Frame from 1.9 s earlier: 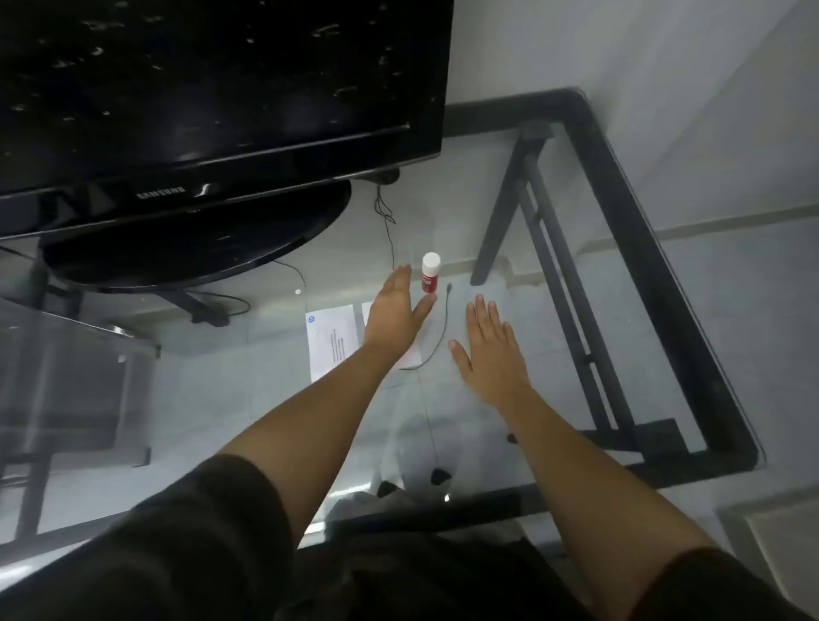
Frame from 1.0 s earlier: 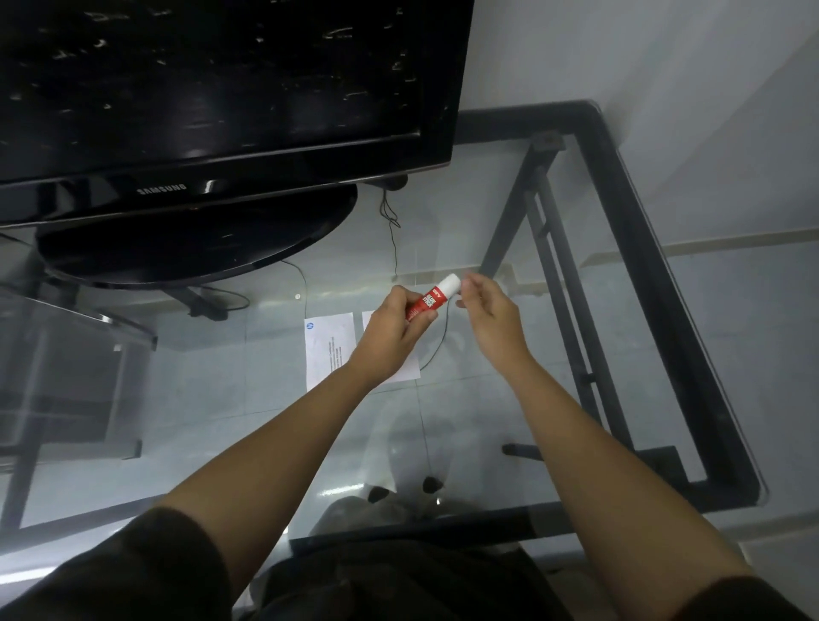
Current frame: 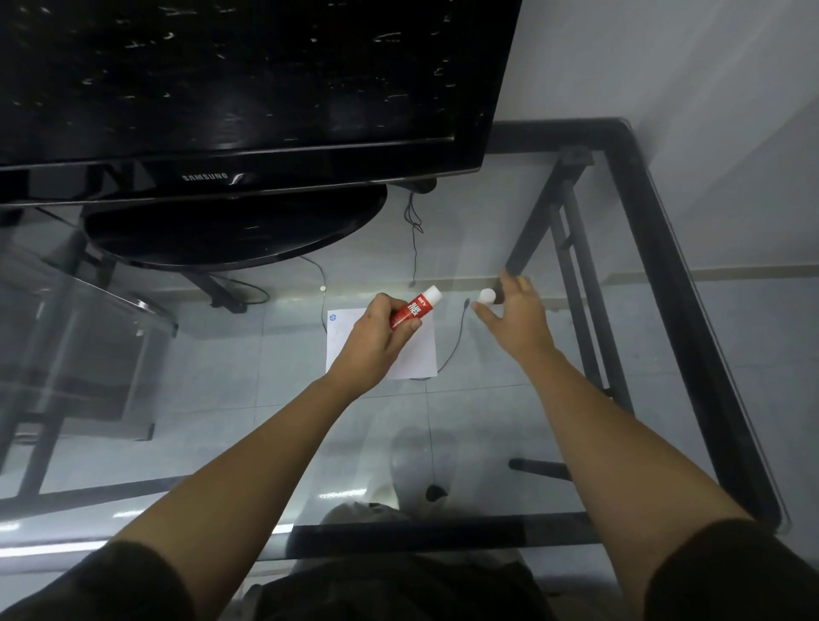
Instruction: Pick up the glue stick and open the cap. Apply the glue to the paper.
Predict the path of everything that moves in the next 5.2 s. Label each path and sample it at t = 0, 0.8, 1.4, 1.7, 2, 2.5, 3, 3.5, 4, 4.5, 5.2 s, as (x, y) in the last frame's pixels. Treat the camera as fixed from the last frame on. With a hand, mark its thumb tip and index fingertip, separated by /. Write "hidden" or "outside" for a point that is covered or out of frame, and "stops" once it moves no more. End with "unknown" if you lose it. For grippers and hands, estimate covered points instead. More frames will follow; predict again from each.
red and white glue stick: (415, 309) (445, 295) (433, 284) (424, 282) (424, 276) (420, 274) (412, 274) (372, 290) (358, 308) (386, 382) (383, 354)
left hand: (417, 317)/(405, 309) (416, 302)/(424, 312) (405, 293)/(407, 294) (416, 304)/(400, 288) (398, 289)/(399, 286) (386, 283)/(395, 281) (401, 303)/(390, 269) (354, 298)/(359, 287) (361, 303)/(357, 305) (397, 393)/(396, 376) (395, 371)/(393, 356)
right hand: (479, 297)/(498, 274) (462, 278)/(451, 285) (451, 272)/(441, 272) (442, 269)/(434, 270) (443, 264)/(435, 264) (439, 263)/(433, 261) (433, 264)/(423, 264) (424, 369)/(424, 333) (435, 380)/(434, 348) (432, 384)/(437, 339) (424, 382)/(435, 340)

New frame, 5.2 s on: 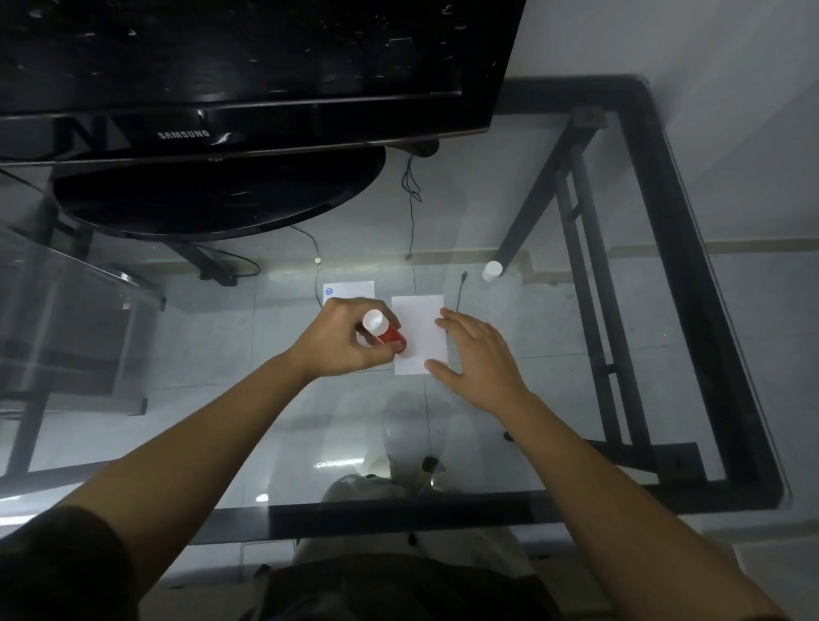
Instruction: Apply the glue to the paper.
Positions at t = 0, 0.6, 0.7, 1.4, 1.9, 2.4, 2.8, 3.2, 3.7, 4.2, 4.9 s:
red and white glue stick: (385, 332) (390, 295) (399, 337) (407, 336) (412, 330) (419, 312) (424, 336) (431, 332) (429, 329) (428, 326) (399, 251)
left hand: (398, 349)/(395, 333) (403, 321)/(399, 308) (408, 355)/(406, 340) (416, 344)/(413, 330) (423, 346)/(417, 333) (428, 323)/(421, 312) (432, 347)/(429, 334) (440, 349)/(437, 336) (437, 343)/(433, 334) (437, 341)/(434, 328) (400, 242)/(398, 248)
right hand: (427, 360)/(438, 316) (429, 359)/(438, 315) (433, 359)/(440, 314) (435, 358)/(438, 314) (435, 360)/(441, 312) (434, 359)/(447, 302) (435, 359)/(455, 302) (436, 358)/(456, 303) (435, 360)/(456, 304) (435, 360)/(455, 304) (437, 362)/(444, 312)

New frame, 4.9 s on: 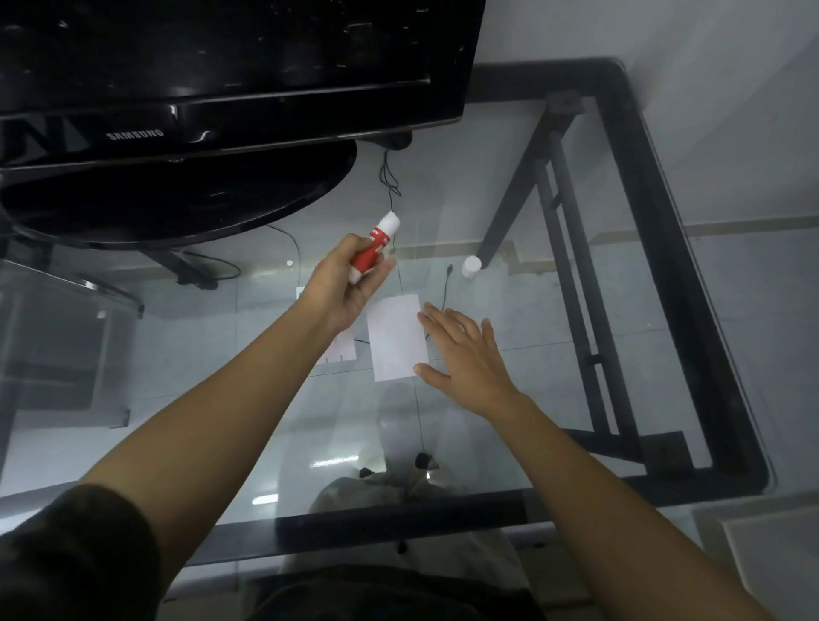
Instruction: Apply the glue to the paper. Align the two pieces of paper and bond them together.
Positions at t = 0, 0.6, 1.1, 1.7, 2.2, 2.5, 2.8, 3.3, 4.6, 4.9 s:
red and white glue stick: (371, 250) (434, 240) stops
blank white paper: (397, 337) (397, 337) (397, 337) (404, 336) (436, 309) (410, 320) (393, 334) stops
printed paper with blue logo: (330, 330) (330, 330) (330, 330) (339, 331) (393, 336) (382, 349) hidden hidden hidden hidden
left hand: (371, 240)/(370, 247) (440, 255)/(434, 235) (391, 281)/(393, 253) (339, 344)/(337, 322) (396, 312)/(398, 312) (396, 306)/(383, 323) (378, 303)/(375, 316) (379, 309)/(358, 296) (377, 308)/(352, 298) (377, 309)/(350, 300)
right hand: (416, 362)/(423, 310) (416, 361)/(423, 310) (407, 354)/(422, 310) (414, 342)/(437, 302) (451, 338)/(460, 297) (396, 346)/(427, 299) (423, 303)/(425, 300) (418, 306)/(429, 300) (414, 302)/(428, 289) (412, 304)/(428, 286)

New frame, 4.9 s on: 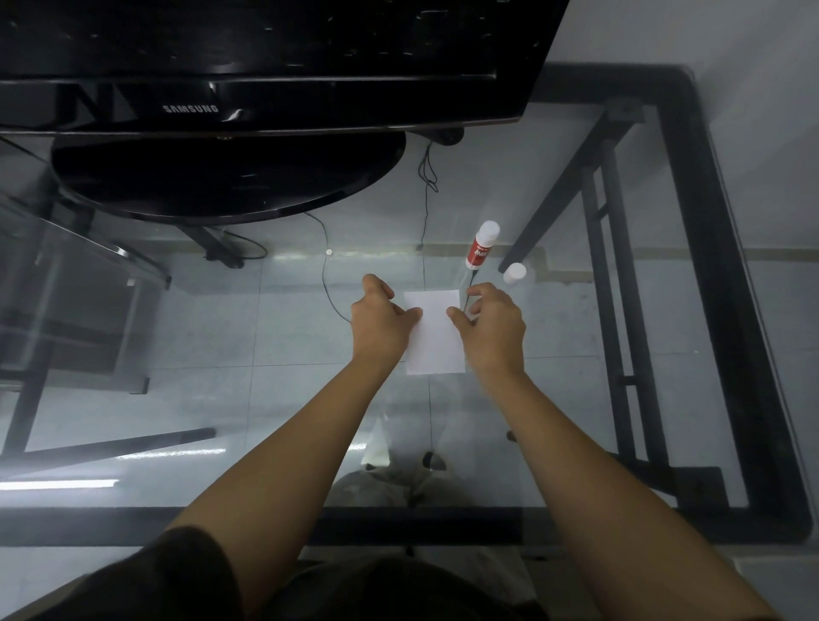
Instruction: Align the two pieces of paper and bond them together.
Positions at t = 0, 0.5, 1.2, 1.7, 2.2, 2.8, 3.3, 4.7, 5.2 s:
left hand: (414, 307)/(388, 296) (418, 307)/(386, 301) (421, 332)/(406, 296) (407, 415)/(425, 356) (421, 340)/(414, 298) (421, 341)/(413, 298) (420, 341)/(413, 297) (420, 340)/(413, 299) (418, 338)/(403, 295)
right hand: (451, 306)/(469, 289) (441, 347)/(445, 298) (440, 348)/(445, 297) (439, 349)/(445, 297) (438, 349)/(444, 298) (453, 389)/(460, 338) (438, 395)/(441, 344) (457, 341)/(461, 297) (447, 341)/(453, 297)

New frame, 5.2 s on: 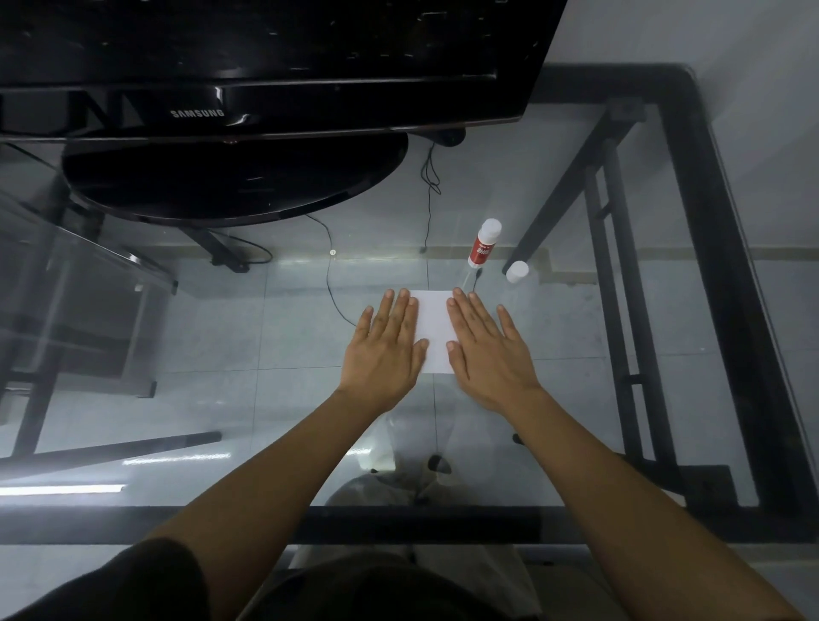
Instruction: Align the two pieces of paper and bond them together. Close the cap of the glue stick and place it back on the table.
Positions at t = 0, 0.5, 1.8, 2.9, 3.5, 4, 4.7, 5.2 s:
red and white glue stick: (482, 246) (482, 246) (472, 246) (483, 267) (482, 252) (484, 248) (479, 238) (483, 234)
left hand: (421, 336)/(406, 294) (410, 326)/(405, 284) (474, 256)/(465, 249) (464, 297)/(452, 280) (446, 252)/(452, 266) (454, 254)/(465, 277) (443, 241)/(454, 291) (466, 253)/(450, 247)
right hand: (451, 339)/(456, 295) (451, 339)/(458, 294) (503, 336)/(539, 303) (499, 249)/(488, 260) (499, 246)/(484, 247) (506, 239)/(489, 242) (499, 227)/(477, 230) (501, 224)/(482, 228)

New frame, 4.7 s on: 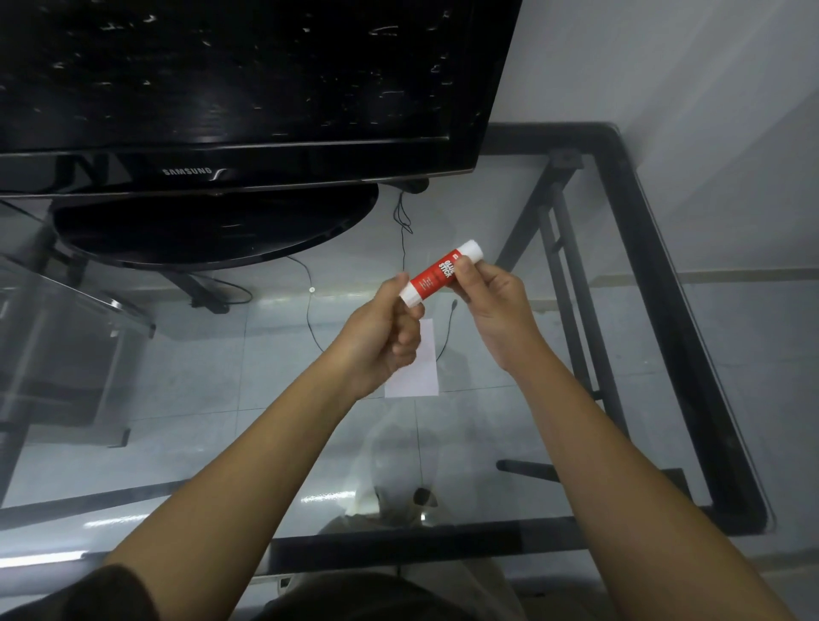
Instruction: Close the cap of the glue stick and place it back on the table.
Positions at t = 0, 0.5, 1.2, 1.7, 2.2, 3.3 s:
red and white glue stick: (439, 274) (443, 270) (416, 271) (420, 272) (426, 274) (478, 288)
white glue stick cap: hidden hidden (479, 302) (464, 253) (459, 257) (484, 275)
left hand: (409, 277)/(420, 320) (429, 287)/(415, 282) (400, 295)/(388, 280) (404, 296)/(392, 279) (405, 295)/(398, 277) (363, 352)/(346, 319)
right hand: (454, 264)/(437, 267) (457, 262)/(443, 265) (480, 308)/(485, 289) (465, 263)/(459, 248) (460, 265)/(457, 244) (468, 290)/(475, 281)

